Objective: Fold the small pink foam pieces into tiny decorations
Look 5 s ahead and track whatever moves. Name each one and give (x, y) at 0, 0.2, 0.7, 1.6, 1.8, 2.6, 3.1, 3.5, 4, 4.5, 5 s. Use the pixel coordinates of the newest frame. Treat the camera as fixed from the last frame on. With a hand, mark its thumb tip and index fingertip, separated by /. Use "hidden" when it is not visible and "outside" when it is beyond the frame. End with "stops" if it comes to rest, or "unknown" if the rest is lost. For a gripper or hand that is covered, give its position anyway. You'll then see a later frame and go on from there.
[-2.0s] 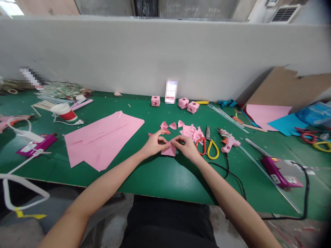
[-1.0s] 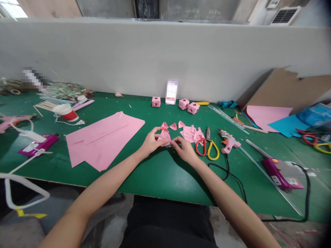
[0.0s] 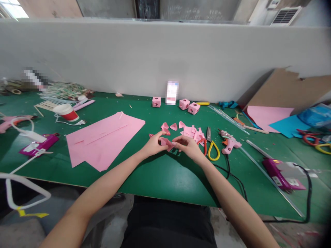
small pink foam square: (167, 144) (169, 143) (168, 144) (164, 141) (165, 141) (172, 140) stops
left hand: (169, 146)/(170, 135) (169, 147)/(170, 136) (170, 147)/(171, 135) (168, 145)/(166, 131) (168, 144)/(166, 130) (171, 144)/(166, 127) (173, 145)/(167, 129) stops

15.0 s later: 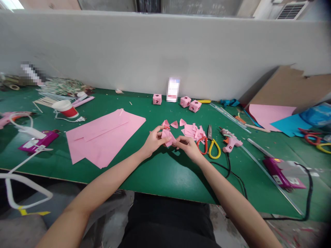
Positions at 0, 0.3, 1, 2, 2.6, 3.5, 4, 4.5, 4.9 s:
small pink foam square: (168, 137) (169, 133) (171, 135) (171, 138) (171, 140) (172, 140) (172, 142) (173, 144) (170, 141)
left hand: (173, 138)/(168, 129) (173, 137)/(168, 129) (172, 137)/(168, 128) (171, 138)/(167, 129) (173, 142)/(168, 130) (174, 142)/(170, 130) (174, 143)/(170, 131) (174, 146)/(172, 133) (172, 142)/(169, 131)
right hand: (172, 141)/(175, 147) (173, 139)/(173, 143) (173, 139)/(173, 143) (178, 135)/(177, 140) (174, 140)/(172, 142) (174, 139)/(176, 143) (175, 139)/(177, 143) (175, 138)/(178, 142) (172, 142)/(174, 147)

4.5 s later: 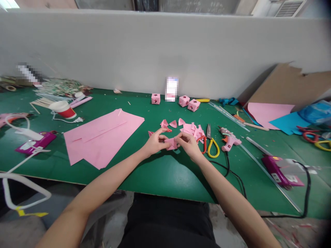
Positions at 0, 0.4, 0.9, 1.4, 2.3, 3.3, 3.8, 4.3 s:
left hand: (172, 145)/(170, 132) (170, 142)/(167, 131) (169, 141)/(167, 130) (168, 140)/(166, 130) (173, 140)/(167, 130) (170, 139)/(166, 130) (170, 138)/(166, 129) (172, 141)/(169, 131)

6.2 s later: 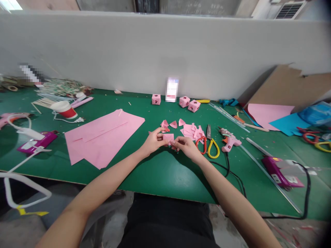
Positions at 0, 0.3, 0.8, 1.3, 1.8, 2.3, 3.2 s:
left hand: (171, 141)/(168, 131) (170, 141)/(168, 131) (168, 134)/(164, 128) (169, 137)/(166, 130) (170, 142)/(169, 132) (174, 146)/(172, 133) (171, 140)/(169, 130)
right hand: (171, 142)/(173, 147) (171, 141)/(174, 144) (173, 138)/(174, 138) (175, 139)/(176, 131) (172, 141)/(172, 137) (174, 136)/(174, 137) (176, 135)/(175, 135)

